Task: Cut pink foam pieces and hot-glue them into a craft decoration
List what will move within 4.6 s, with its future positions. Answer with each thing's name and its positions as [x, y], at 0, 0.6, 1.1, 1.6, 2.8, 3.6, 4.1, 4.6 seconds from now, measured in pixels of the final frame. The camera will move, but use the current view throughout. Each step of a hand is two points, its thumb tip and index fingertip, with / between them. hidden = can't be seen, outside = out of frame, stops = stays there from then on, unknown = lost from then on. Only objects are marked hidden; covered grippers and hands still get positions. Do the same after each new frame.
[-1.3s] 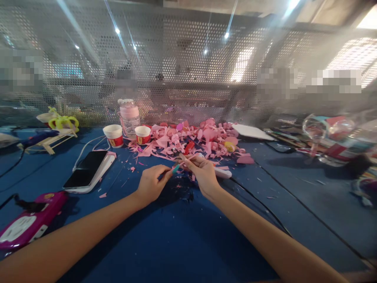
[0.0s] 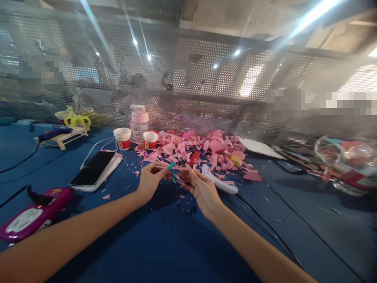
white hot glue gun: [217, 180] [217, 180] [217, 180] [217, 180] [217, 180] [212, 179] [210, 178] [217, 169]
thin pink foam strip: [175, 167] [177, 175] [174, 180] [174, 179] [180, 176] stops
left hand: [171, 169]/[169, 168] [177, 173]/[175, 173] [175, 171]/[173, 172] [177, 174]/[174, 175] [184, 189]/[180, 182] [184, 186]/[181, 181] [183, 185]/[180, 180] [183, 185]/[178, 181]
right hand: [190, 169]/[186, 169] [180, 174]/[181, 188] [182, 173]/[177, 186] [186, 171]/[180, 180] [183, 173]/[178, 167] [219, 186]/[216, 171] [213, 185]/[215, 177] [215, 174]/[213, 175]

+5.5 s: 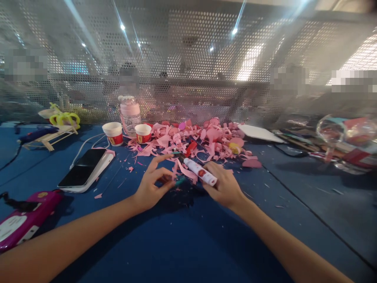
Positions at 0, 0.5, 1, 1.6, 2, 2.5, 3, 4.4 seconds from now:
white hot glue gun: [201, 172] [204, 167] [223, 157] [221, 158] [219, 157] [219, 158] [218, 159] [212, 168]
thin pink foam strip: [175, 170] [182, 173] [165, 162] [169, 166] [170, 164] [172, 163] [170, 170] [166, 161]
left hand: [175, 181]/[174, 181] [176, 181]/[179, 181] [167, 168]/[166, 166] [175, 172]/[171, 166] [177, 176]/[173, 164] [177, 178]/[164, 147] [169, 166]/[166, 158] [159, 151]/[151, 144]
right hand: [205, 180]/[205, 178] [206, 174]/[208, 176] [220, 162]/[212, 167] [217, 164]/[210, 167] [217, 165]/[211, 167] [217, 166]/[209, 169] [217, 167]/[209, 169] [206, 178]/[205, 176]

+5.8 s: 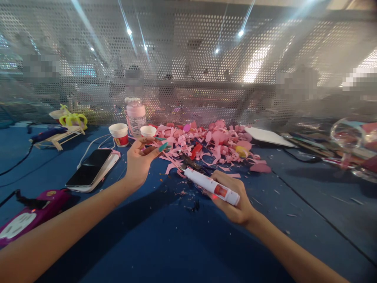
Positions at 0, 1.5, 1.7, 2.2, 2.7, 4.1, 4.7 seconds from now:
white hot glue gun: [211, 186] [211, 186] [211, 186] [213, 183] [203, 178] [208, 175] [208, 175]
thin pink foam strip: [170, 160] [170, 160] [170, 161] [167, 155] [168, 160] [180, 187] [180, 192]
left hand: [164, 149]/[153, 141] [164, 150]/[154, 141] [164, 151]/[155, 143] [161, 146]/[151, 138] [164, 150]/[157, 141] [180, 168]/[177, 155] [183, 172]/[180, 158]
right hand: [212, 194]/[211, 193] [212, 193]/[214, 193] [212, 194]/[214, 194] [215, 189]/[216, 188] [216, 185]/[212, 178] [186, 191]/[194, 200] [185, 193]/[194, 201]

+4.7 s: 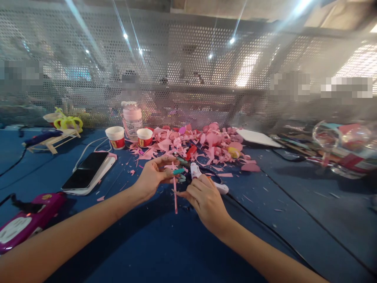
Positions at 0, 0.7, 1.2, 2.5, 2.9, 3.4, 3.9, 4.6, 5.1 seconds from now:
white hot glue gun: [201, 174] [201, 174] hidden [216, 157] [215, 158] [212, 158] stops
thin pink foam strip: [175, 191] [170, 185] [159, 174] [165, 175] [167, 185] [164, 185] [166, 182] [165, 179] [169, 173]
left hand: [178, 171]/[175, 159] [170, 165]/[168, 154] [159, 162]/[158, 151] [163, 164]/[159, 154] [167, 169]/[165, 158] [168, 170]/[166, 162] [168, 169]/[168, 162] [168, 166]/[165, 157] [164, 157]/[161, 153]
right hand: [180, 192]/[188, 199] [175, 199]/[184, 204] unknown

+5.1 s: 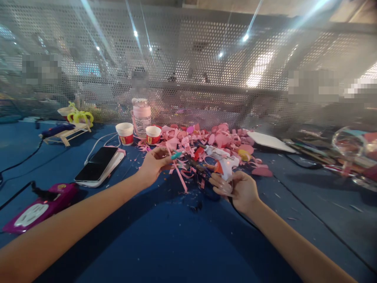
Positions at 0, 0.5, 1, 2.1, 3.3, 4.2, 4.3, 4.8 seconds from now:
white hot glue gun: [224, 160] [224, 162] [227, 166] [223, 168] [229, 163] [226, 162] [221, 165] [215, 170]
thin pink foam strip: [179, 173] [176, 159] [172, 154] [175, 158] [169, 143] [162, 145] [159, 141] [158, 141]
left hand: [174, 157]/[171, 152] [164, 151]/[165, 147] [161, 157]/[161, 152] [162, 157]/[162, 152] [163, 149]/[158, 148] [165, 138]/[163, 134] [159, 132]/[158, 129] [161, 132]/[160, 130]
right hand: [231, 179]/[228, 178] [229, 174]/[223, 174] [216, 171]/[214, 174] [219, 172]/[215, 175] [225, 167]/[222, 174] [222, 169]/[223, 171] [219, 173]/[221, 171] [216, 178]/[217, 173]

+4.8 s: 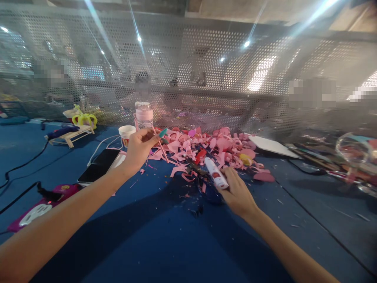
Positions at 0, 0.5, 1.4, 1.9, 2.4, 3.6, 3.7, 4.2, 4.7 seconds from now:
white hot glue gun: [216, 174] [232, 173] [234, 172] [232, 172] [230, 172] [227, 176] [227, 176] [225, 178] [226, 180]
thin pink foam strip: [160, 145] [175, 181] [163, 184] [163, 184] [163, 184] [178, 189] stops
left hand: [163, 136]/[162, 134] [184, 167]/[181, 162] [149, 163]/[146, 165] [148, 168]/[149, 169] [157, 161]/[149, 157] [185, 179]/[183, 175] [184, 178]/[182, 173] [185, 180]/[180, 174] [183, 173]/[184, 169]
right hand: [217, 182]/[218, 177] [231, 177]/[220, 181] [232, 175]/[222, 179] [230, 176]/[220, 178] [227, 177]/[218, 179] [226, 181]/[214, 181] [225, 181]/[214, 181] [224, 184]/[213, 186] [224, 185]/[214, 188]

